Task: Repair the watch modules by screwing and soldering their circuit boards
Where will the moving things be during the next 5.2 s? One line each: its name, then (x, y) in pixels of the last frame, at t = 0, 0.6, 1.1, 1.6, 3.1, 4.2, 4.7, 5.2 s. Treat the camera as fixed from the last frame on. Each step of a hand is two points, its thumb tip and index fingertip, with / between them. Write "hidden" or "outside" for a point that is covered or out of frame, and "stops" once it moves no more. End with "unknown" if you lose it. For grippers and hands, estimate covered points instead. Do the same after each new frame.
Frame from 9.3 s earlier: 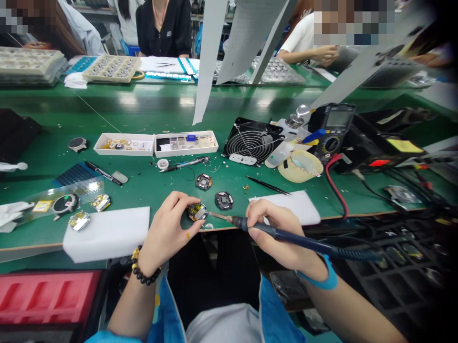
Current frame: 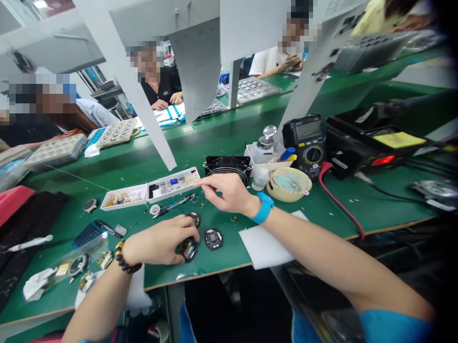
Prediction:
round watch module with yellow and silver parts: (188, 249) (186, 203) (189, 197) (192, 199) (187, 198) (183, 193) stops
left hand: (181, 257)/(199, 243) (187, 211)/(186, 198) (189, 202)/(187, 191) (192, 204)/(190, 191) (191, 203)/(182, 194) (186, 192)/(183, 189) (190, 194)/(186, 187) (191, 196)/(186, 188)
right hand: (206, 186)/(196, 187) (188, 198)/(178, 193) (190, 187)/(178, 191) (192, 183)/(184, 200) (188, 207)/(186, 207) (193, 196)/(187, 195) (193, 197)/(186, 190) (196, 196)/(191, 197)

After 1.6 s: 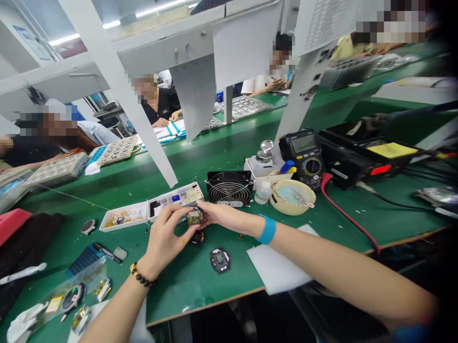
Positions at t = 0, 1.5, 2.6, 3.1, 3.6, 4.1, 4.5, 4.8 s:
round watch module with yellow and silver parts: (195, 216) (189, 217) (184, 211) (184, 211) (187, 212) (190, 214) (193, 218) (193, 219)
left hand: (194, 222)/(192, 209) (193, 221)/(184, 213) (188, 211)/(185, 206) (192, 212)/(187, 204) (194, 214)/(188, 205) (195, 215)/(195, 205) (198, 218)/(198, 208) (198, 218)/(199, 208)
right hand: (194, 200)/(186, 218) (191, 227)/(189, 226) (195, 214)/(189, 213) (196, 215)/(188, 208) (199, 213)/(194, 215) (197, 212)/(193, 206) (196, 212)/(196, 211) (196, 212)/(195, 211)

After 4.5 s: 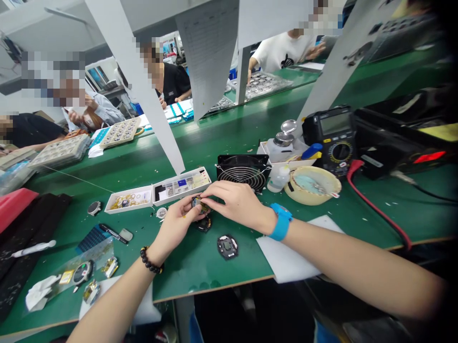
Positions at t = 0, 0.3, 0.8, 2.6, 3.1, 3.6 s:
round watch module with yellow and silver parts: (200, 204) (200, 205) (199, 206) (202, 192) (203, 198) (189, 201)
right hand: (204, 198)/(203, 197) (204, 198)/(202, 197) (201, 199)/(202, 199) (206, 192)/(205, 199) stops

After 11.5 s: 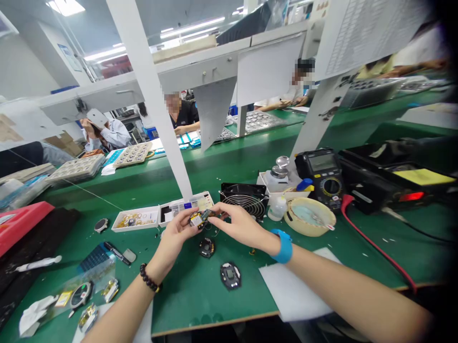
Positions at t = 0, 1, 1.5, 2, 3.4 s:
round watch module with yellow and silver parts: (198, 220) (199, 222) (199, 227) (199, 236) (202, 237)
left hand: (201, 226)/(199, 208) (211, 233)/(203, 211) (211, 237)/(209, 221) (209, 247)/(210, 236) (207, 245)/(208, 243)
right hand: (210, 218)/(207, 218) (207, 224)/(205, 221) (209, 226)/(204, 228) (208, 239)/(204, 239) (212, 236)/(204, 237)

